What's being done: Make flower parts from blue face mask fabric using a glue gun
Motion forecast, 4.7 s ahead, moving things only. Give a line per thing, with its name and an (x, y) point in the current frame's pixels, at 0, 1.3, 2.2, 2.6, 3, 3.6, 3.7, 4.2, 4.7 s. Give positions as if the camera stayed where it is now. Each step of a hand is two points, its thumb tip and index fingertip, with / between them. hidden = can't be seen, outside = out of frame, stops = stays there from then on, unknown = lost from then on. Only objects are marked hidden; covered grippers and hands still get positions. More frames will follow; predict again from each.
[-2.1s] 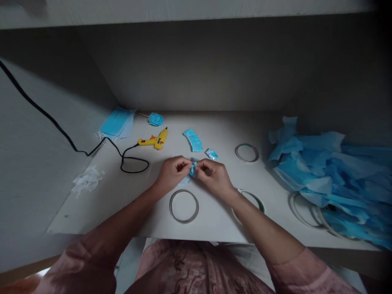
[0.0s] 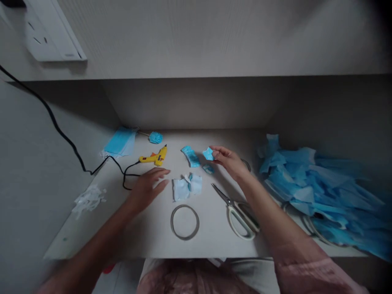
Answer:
small blue mask fabric piece: (208, 154) (212, 149) (209, 151) (208, 156) (211, 169) stops
pleated blue mask fabric strip: (191, 156) (197, 157) (210, 166) (190, 151) (185, 154) (188, 154) stops
left hand: (166, 178)/(169, 172) (190, 147)/(191, 147) (209, 168)/(203, 175) (192, 158)/(189, 163) (186, 159)/(185, 166) (188, 160)/(187, 167) (189, 160)/(187, 167) (186, 158)/(185, 164) (188, 160)/(187, 167)
right hand: (213, 153)/(210, 149) (218, 149)/(215, 145) (215, 152)/(213, 148) (213, 155)/(211, 153) (197, 168)/(194, 167) (197, 168)/(196, 167) stops

